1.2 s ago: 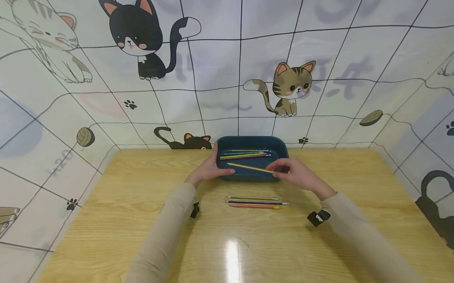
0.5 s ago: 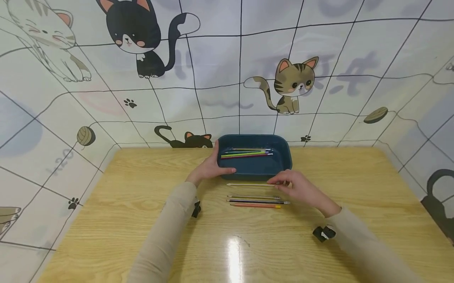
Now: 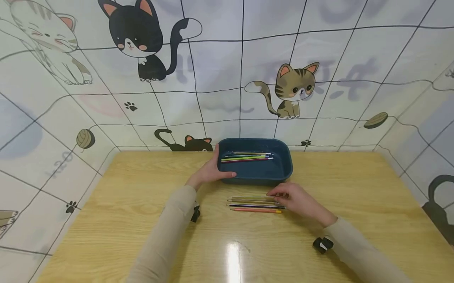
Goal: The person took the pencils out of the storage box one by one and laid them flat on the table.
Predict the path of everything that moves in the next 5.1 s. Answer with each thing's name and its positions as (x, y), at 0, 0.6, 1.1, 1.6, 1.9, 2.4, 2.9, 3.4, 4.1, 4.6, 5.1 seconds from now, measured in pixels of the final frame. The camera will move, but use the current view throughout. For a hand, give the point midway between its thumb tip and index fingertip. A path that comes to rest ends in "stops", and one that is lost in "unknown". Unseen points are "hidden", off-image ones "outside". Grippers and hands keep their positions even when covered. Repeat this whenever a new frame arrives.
right hand: (274, 198) (273, 198) (272, 199) (276, 199) (277, 197) (275, 186) (271, 176) (267, 164) (262, 158) (261, 159) (259, 161)

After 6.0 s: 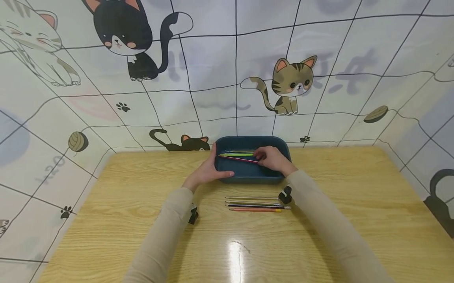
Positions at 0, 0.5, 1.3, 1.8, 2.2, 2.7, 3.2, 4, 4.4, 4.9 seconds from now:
dark red striped pencil: (245, 160) (244, 157) (246, 152) (256, 164) (267, 183) (262, 210) (261, 214) stops
right hand: (259, 159) (257, 158) (260, 154) (274, 167) (285, 186) (280, 210) (277, 214) (276, 216) (275, 214) (272, 205)

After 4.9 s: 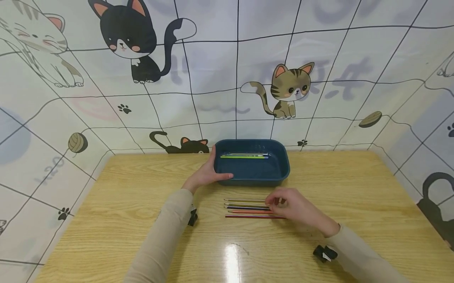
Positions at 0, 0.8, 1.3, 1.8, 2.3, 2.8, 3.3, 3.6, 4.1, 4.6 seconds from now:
right hand: (271, 207) (269, 184) (266, 171) (266, 163) (261, 159) (255, 158) (253, 159) (254, 158) stops

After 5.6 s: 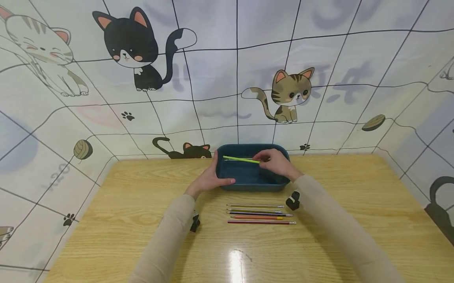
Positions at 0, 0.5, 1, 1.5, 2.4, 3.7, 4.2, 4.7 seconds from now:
lime green pencil: (248, 160) (249, 166) (252, 171) (263, 182) (263, 216) (261, 227) stops
right hand: (260, 163) (262, 167) (267, 174) (277, 186) (280, 217) (276, 226) stops

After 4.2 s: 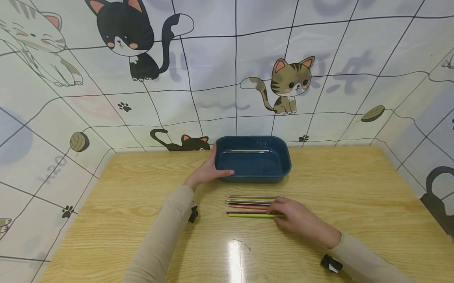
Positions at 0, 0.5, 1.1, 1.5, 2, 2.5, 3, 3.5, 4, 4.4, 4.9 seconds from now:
right hand: (274, 216) (273, 216) (271, 203) (270, 190) (267, 174) (267, 161) (263, 153) (259, 152) (256, 153) (257, 156) (259, 158)

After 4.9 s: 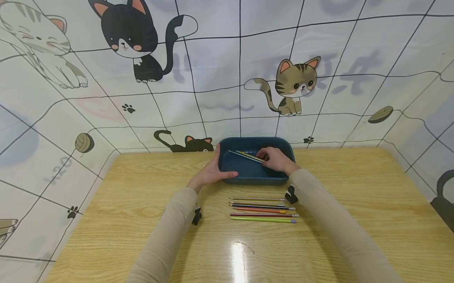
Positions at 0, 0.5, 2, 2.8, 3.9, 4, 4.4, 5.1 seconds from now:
pale gold pencil: (253, 157) (254, 157) (258, 173) (267, 195) (265, 223) stops
right hand: (263, 160) (262, 160) (270, 178) (278, 199) (278, 226) (278, 225) (280, 220) (278, 216)

